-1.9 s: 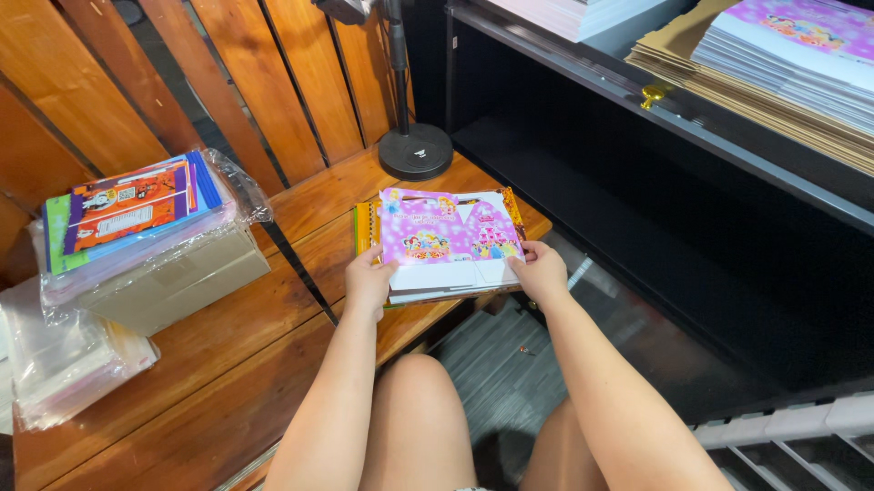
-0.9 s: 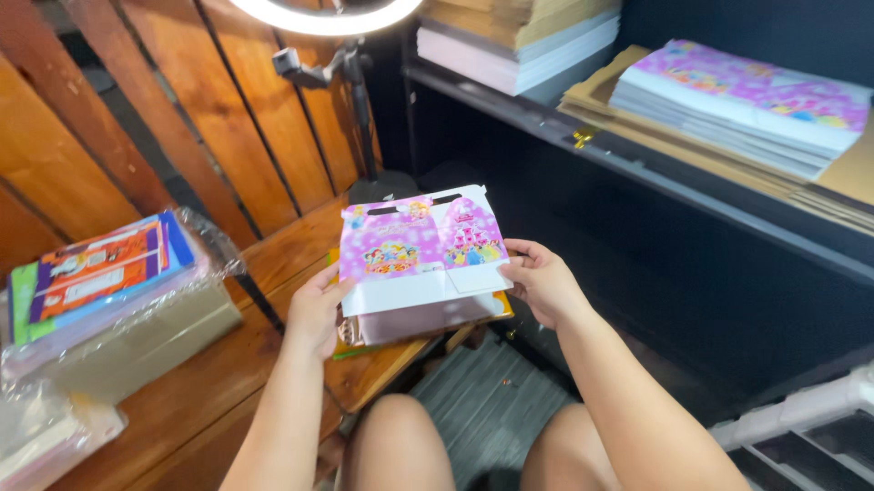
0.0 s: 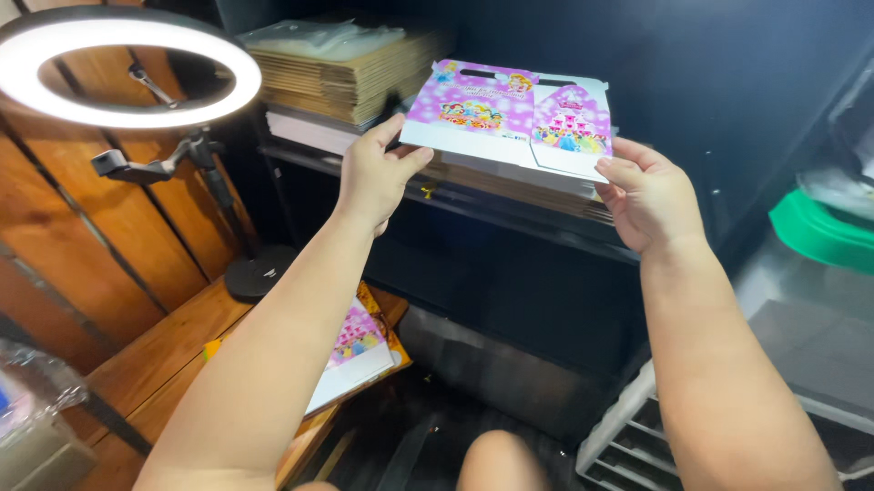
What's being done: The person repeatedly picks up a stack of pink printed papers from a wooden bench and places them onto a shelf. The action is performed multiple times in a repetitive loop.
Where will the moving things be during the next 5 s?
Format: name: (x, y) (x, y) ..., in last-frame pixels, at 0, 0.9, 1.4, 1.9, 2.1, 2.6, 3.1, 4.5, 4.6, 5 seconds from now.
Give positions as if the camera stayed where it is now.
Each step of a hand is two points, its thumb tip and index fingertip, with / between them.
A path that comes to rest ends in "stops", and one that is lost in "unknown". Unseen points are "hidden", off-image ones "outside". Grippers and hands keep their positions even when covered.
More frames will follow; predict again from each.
pink princess printed paper: (508, 117) (531, 125) (532, 136) (530, 136) (533, 136) (509, 138) stops
pink princess printed paper: (341, 352) (341, 352) (341, 352) (341, 352) (341, 352) (341, 352) (341, 352) (264, 365) stops
left hand: (433, 148)/(401, 113) (476, 140)/(454, 120) (474, 151)/(452, 132) (469, 153)/(450, 136) (462, 149)/(434, 122) (352, 280)/(337, 265) (256, 401)/(236, 389) stops
right hand: (593, 160)/(609, 138) (594, 151)/(609, 135) (593, 162)/(605, 151) (592, 168)/(609, 157) (595, 150)/(613, 142) (506, 202)/(510, 191) (390, 322)/(392, 309) (370, 361)/(381, 337) (369, 361)/(381, 337) (368, 354)/(376, 331)

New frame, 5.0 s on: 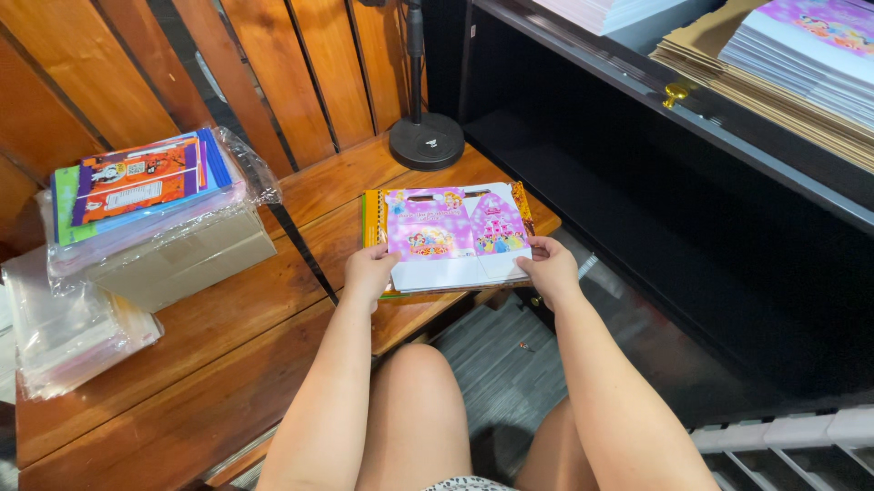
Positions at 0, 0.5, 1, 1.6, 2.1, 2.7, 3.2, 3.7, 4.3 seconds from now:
pink princess printed paper: (456, 237) (454, 236) (456, 237) (460, 222) (530, 154) outside outside outside outside
left hand: (405, 255)/(391, 248) (398, 261)/(385, 241) (396, 264)/(382, 244) (395, 251)/(384, 232) (429, 200)/(411, 166) (741, 53)/outside outside (795, 7)/outside (789, 15)/outside
right hand: (515, 260)/(529, 240) (520, 258)/(526, 241) (521, 259)/(525, 243) (529, 243)/(533, 225) (621, 189)/(632, 164) outside outside outside outside

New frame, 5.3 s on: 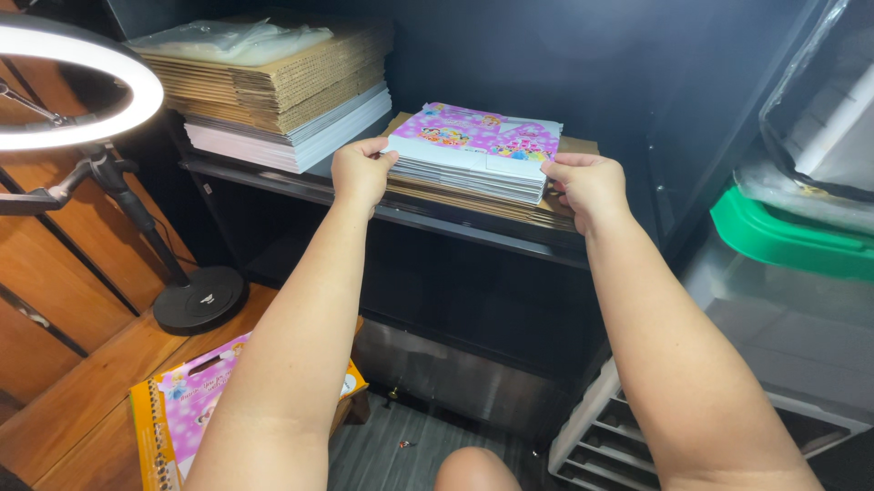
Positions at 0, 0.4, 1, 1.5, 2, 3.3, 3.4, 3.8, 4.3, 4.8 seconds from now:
pink princess printed paper: (475, 140) (457, 142) stops
pink princess printed paper: (199, 390) (199, 390) (199, 390) (214, 403) (211, 405) (219, 401) (220, 399) (227, 394) (234, 387) (192, 332)
left hand: (398, 155)/(385, 143) (349, 176)/(338, 159) (181, 426)/(170, 415) (195, 443)/(169, 436) (197, 453)/(171, 440) (185, 453)/(168, 434) (188, 452)/(168, 433) (193, 440)/(172, 421) (197, 435)/(175, 417) (142, 417)/(119, 395)
right hand: (535, 165)/(549, 159) (562, 136)/(571, 125) (381, 280)/(384, 269) (323, 374)/(336, 348) (324, 383)/(336, 354) (323, 386)/(333, 360) (323, 386)/(332, 361) (330, 370)/(334, 354) (331, 361)/(333, 345) (328, 308)/(331, 280)

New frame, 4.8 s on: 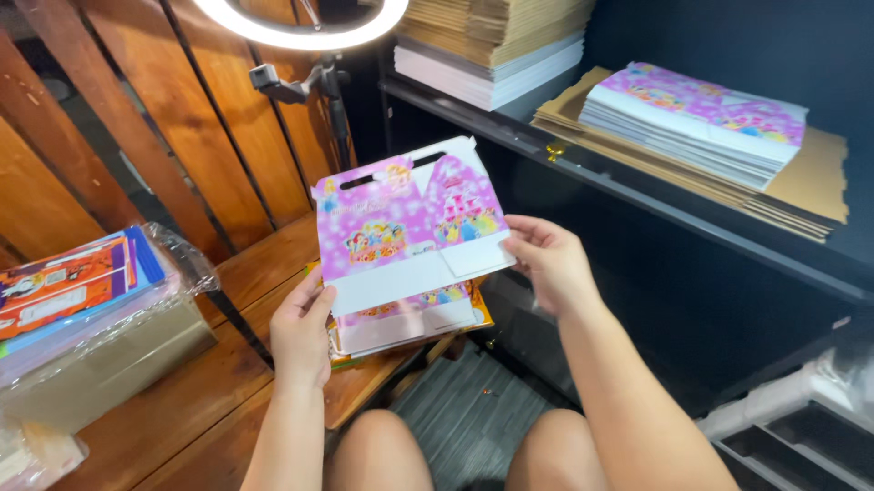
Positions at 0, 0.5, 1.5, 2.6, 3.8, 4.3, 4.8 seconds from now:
pink princess printed paper: (412, 228) (603, 106) (702, 77) (694, 100) (667, 105) stops
pink princess printed paper: (406, 316) (406, 316) (406, 316) (406, 316) (406, 316) (423, 283) (414, 277)
left hand: (336, 289)/(320, 267) (510, 164)/(486, 123) (606, 91)/(593, 62) (604, 103)/(590, 83) (365, 316)/(359, 307) (366, 327)/(340, 313) (365, 321)/(346, 306)
right hand: (498, 243)/(503, 218) (716, 153)/(733, 125) (788, 118)/(804, 101) (780, 142)/(780, 133) (509, 277)/(507, 266) (465, 302)/(478, 286) (462, 309)/(474, 285)

